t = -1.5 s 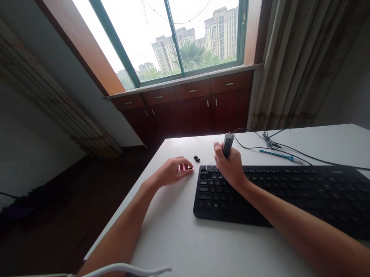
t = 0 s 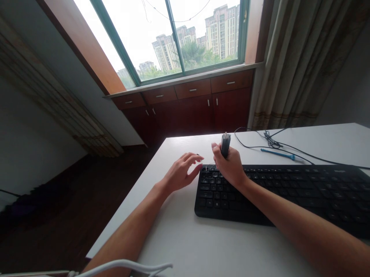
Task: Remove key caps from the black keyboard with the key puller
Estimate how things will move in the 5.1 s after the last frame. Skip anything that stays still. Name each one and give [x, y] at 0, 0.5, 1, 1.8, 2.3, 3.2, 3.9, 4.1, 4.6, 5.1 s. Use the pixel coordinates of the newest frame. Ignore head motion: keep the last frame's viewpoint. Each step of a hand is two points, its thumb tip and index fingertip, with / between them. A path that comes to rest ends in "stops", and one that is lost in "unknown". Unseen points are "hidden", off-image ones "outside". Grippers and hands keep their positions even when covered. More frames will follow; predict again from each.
dark-handled wire key puller: [224, 150] [218, 155] [216, 155] [215, 156] [216, 155] [210, 156] [214, 156] [215, 159] [214, 161] [210, 160]
left hand: [200, 167]/[204, 161] [205, 186]/[208, 180] [204, 185]/[207, 180] [204, 186]/[207, 180] [204, 186]/[207, 180] [201, 183]/[207, 181] [202, 183]/[207, 181] [202, 183]/[207, 182] [204, 189]/[211, 173] [207, 191]/[213, 158]
right hand: [213, 145]/[216, 158] [207, 151]/[216, 164] [202, 155]/[213, 168] [202, 155]/[212, 171] [204, 151]/[212, 166] [200, 155]/[207, 167] [201, 155]/[209, 169] [201, 156]/[208, 169] [200, 158]/[206, 171] [198, 158]/[204, 168]

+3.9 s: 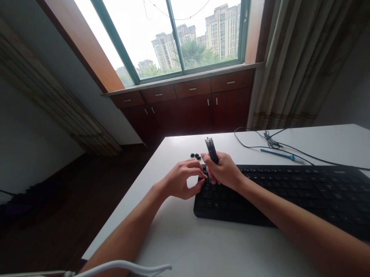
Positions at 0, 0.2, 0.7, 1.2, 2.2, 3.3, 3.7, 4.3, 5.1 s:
dark-handled wire key puller: [214, 156] [215, 159] [214, 161] [210, 160] [218, 159] [227, 150] [225, 150] [225, 150] [216, 149]
left hand: [201, 183]/[206, 181] [201, 183]/[206, 182] [204, 189]/[210, 173] [207, 191]/[212, 158] [215, 185]/[219, 165] [189, 156]/[188, 155] [187, 160]/[188, 156] [188, 161]/[189, 158] [203, 185]/[199, 177]
right hand: [201, 154]/[208, 169] [201, 155]/[208, 169] [200, 158]/[206, 171] [197, 158]/[204, 168] [204, 152]/[212, 167] [213, 142]/[218, 157] [212, 143]/[217, 158] [210, 144]/[217, 158] [202, 148]/[212, 163]

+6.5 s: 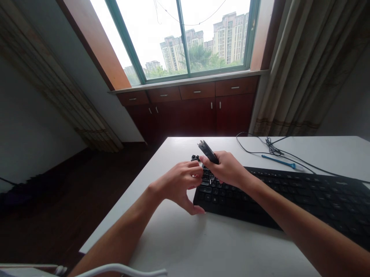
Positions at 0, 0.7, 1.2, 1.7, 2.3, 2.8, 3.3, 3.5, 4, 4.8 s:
dark-handled wire key puller: [213, 158] [210, 161] [212, 163] [216, 168] [221, 164] [211, 162] [212, 162] [210, 163] [217, 164] [208, 167]
left hand: [204, 212]/[190, 190] [206, 193]/[211, 181] [202, 189]/[210, 182] [210, 192]/[216, 173] [211, 188]/[217, 168] [206, 191]/[214, 178] [204, 190]/[217, 180] [204, 190]/[217, 179] [204, 191]/[213, 182] [204, 191]/[212, 181]
right hand: [200, 159]/[209, 169] [197, 159]/[202, 171] [200, 161]/[204, 171] [205, 166]/[209, 176] [209, 157]/[213, 171] [203, 163]/[205, 172] [203, 165]/[206, 173] [202, 166]/[205, 174] [204, 161]/[208, 173] [199, 166]/[205, 175]

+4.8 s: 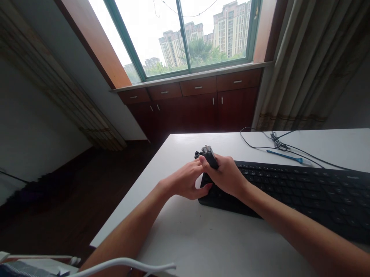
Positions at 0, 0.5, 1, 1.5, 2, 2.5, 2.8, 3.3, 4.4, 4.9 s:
dark-handled wire key puller: [213, 162] [219, 160] [221, 161] [222, 161] [225, 158] [236, 151] [240, 150] [237, 151] [235, 151] [232, 152]
black key cap: hidden hidden hidden hidden hidden hidden [209, 172] [187, 153] [194, 156] [194, 154]
left hand: [209, 187]/[217, 177] [212, 184]/[217, 180] [213, 184]/[221, 171] [222, 186]/[229, 164] [221, 182]/[226, 162] [213, 184]/[213, 177] [209, 177]/[208, 171] [192, 152]/[188, 152] [198, 158]/[195, 155] [207, 172]/[202, 171]
right hand: [204, 162]/[210, 171] [204, 160]/[214, 177] [205, 161]/[211, 175] [207, 160]/[215, 173] [209, 155]/[217, 170] [220, 144]/[226, 163] [225, 144]/[228, 162] [221, 145]/[227, 162] [220, 145]/[226, 164] [216, 148]/[224, 166]

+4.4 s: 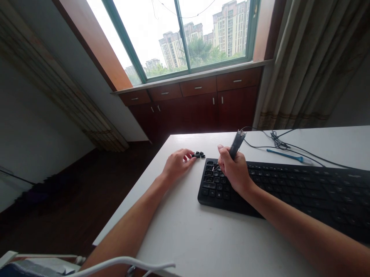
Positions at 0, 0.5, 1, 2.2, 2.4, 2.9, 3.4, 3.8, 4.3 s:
dark-handled wire key puller: [234, 151] [231, 152] [218, 158] [220, 166] [222, 169] [227, 164] [235, 159] stops
left hand: [197, 158]/[195, 155] [206, 171]/[202, 171] [212, 193]/[211, 183] [220, 196]/[224, 171] [223, 196]/[231, 171] [219, 192]/[227, 170] [207, 188]/[203, 179] [193, 153]/[192, 148] [190, 152]/[188, 153]
right hand: [218, 145]/[225, 164] [214, 148]/[223, 166] [205, 162]/[213, 177] [206, 166]/[213, 182] [207, 166]/[215, 183] [211, 160]/[218, 179] [217, 153]/[225, 173] stops

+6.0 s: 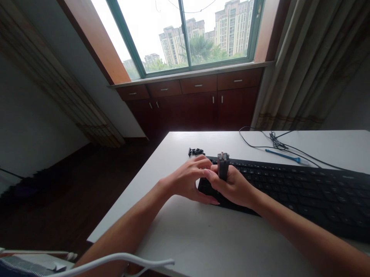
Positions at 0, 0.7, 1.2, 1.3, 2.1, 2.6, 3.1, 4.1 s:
dark-handled wire key puller: [223, 172] [225, 170] [226, 170] [226, 170] [226, 162] [222, 171] [229, 166] [246, 156]
left hand: [216, 204]/[217, 180] [225, 196]/[234, 176] [224, 194]/[234, 178] [224, 195]/[234, 176] [221, 207]/[228, 174] [224, 202]/[230, 175] [227, 193]/[233, 177] [194, 150]/[192, 149]
right hand: [205, 174]/[210, 185] [208, 168]/[207, 181] [210, 167]/[209, 180] [210, 166]/[209, 180] [211, 162]/[221, 178] [205, 171]/[211, 184] [211, 164]/[218, 180] [228, 150]/[234, 171]

